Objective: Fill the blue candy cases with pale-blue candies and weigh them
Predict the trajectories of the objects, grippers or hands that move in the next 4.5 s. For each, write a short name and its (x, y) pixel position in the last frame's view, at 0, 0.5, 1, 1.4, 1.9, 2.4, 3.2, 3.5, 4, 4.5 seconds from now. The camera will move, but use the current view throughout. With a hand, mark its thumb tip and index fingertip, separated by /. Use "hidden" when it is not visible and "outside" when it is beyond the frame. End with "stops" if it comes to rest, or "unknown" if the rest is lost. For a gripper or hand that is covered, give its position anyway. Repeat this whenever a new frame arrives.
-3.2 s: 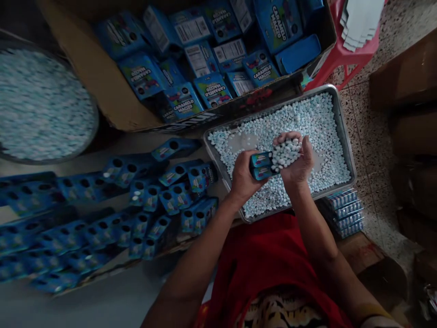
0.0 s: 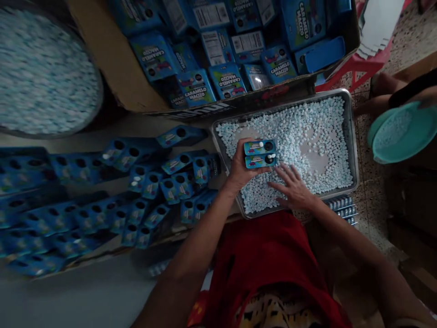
pair of blue candy cases: (260, 154) (250, 160) (258, 156) (255, 165) (247, 170) (262, 177) (242, 178) (245, 179) (253, 169) (219, 184)
left hand: (272, 170)/(252, 143) (264, 174)/(244, 151) (269, 170)/(253, 151) (264, 185)/(252, 155) (258, 190)/(244, 160) (264, 188)/(257, 165) (254, 201)/(240, 165) (256, 195)/(240, 167) (263, 182)/(245, 164) (240, 204)/(208, 174)
right hand: (276, 199)/(276, 184) (281, 134)/(285, 133) (288, 141)/(268, 148) (281, 139)/(294, 121) (278, 154)/(282, 157) (292, 138)/(286, 146) (295, 157)/(300, 157) (293, 152)/(293, 158) (246, 170)/(253, 171) unknown

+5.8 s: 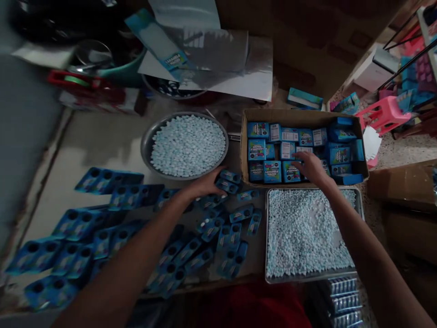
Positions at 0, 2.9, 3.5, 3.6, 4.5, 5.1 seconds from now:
pair of blue candy cases: hidden hidden (304, 220) (302, 223) (296, 229) (286, 217)
right hand: (291, 163)/(292, 157) (313, 221)/(312, 208) (334, 218)/(329, 218) (340, 221)/(334, 221) (349, 226)/(329, 223) (334, 223)/(324, 213)

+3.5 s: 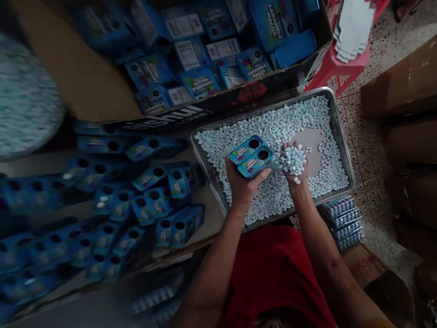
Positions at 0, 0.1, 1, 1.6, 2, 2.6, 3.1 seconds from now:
pair of blue candy cases: (251, 157) (252, 162) (251, 172) (230, 161) (245, 149) (249, 162) (252, 172)
left hand: (272, 169)/(251, 154) (264, 173)/(240, 156) (259, 183)/(247, 162) (246, 174)/(225, 154) (257, 164)/(241, 137) unknown
right hand: (301, 142)/(295, 144) (305, 141)/(297, 144) (294, 132)/(266, 142) (284, 142)/(273, 135) (261, 135)/(261, 127) (306, 146)/(297, 157) (286, 137)/(251, 153)

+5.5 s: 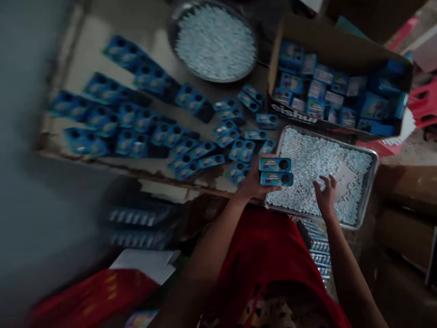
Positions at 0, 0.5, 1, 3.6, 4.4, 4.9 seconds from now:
pair of blue candy cases: hidden (204, 190) (207, 166) stops
pair of blue candy cases: hidden hidden hidden (287, 209) (282, 163) (301, 166)
right hand: (316, 182)/(320, 178) (308, 182)/(317, 173) (335, 151)/(334, 151) (316, 171)/(310, 164) (344, 162)/(350, 155) (320, 172)/(317, 165)

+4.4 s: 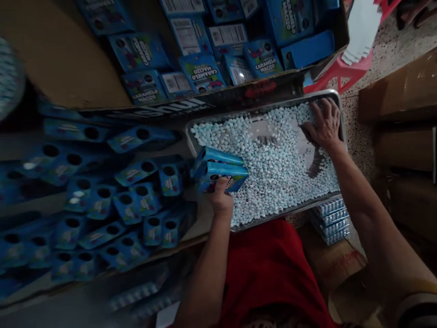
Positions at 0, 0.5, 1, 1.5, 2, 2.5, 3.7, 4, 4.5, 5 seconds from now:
pair of blue candy cases: (220, 171) (247, 160) (250, 159) (248, 169) (249, 174) (248, 173) (265, 171) (257, 165) (255, 164) (240, 168)
left hand: (224, 173)/(215, 166) (253, 161)/(246, 150) (275, 168)/(244, 153) (262, 177)/(242, 158) (262, 182)/(248, 159) (263, 182)/(243, 160) (278, 187)/(258, 155) (267, 176)/(249, 156) (267, 179)/(248, 152) (252, 183)/(232, 155)
right hand: (302, 121)/(307, 105) (274, 154)/(269, 145) unknown

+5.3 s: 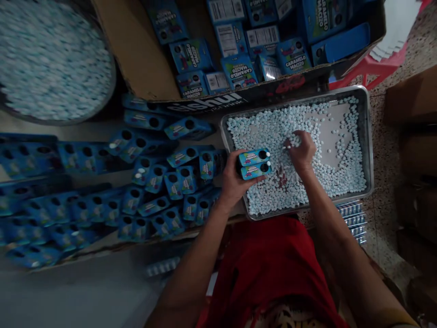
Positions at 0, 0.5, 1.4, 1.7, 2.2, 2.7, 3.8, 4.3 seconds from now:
pair of blue candy cases: (255, 164) (262, 162) (260, 160) (253, 169) (272, 174) (261, 179) (160, 210) hidden
left hand: (266, 178)/(245, 154) (274, 178)/(256, 156) (270, 174)/(255, 148) (267, 189)/(246, 155) (285, 188)/(264, 163) (271, 201)/(256, 166) (177, 235)/(157, 193) unknown
right hand: (287, 139)/(290, 134) (277, 133)/(279, 134) (274, 148)/(276, 146) (307, 144)/(304, 153) (286, 141)/(285, 159) (302, 163)/(303, 153) (262, 159)/(264, 130) (276, 158)/(281, 152)

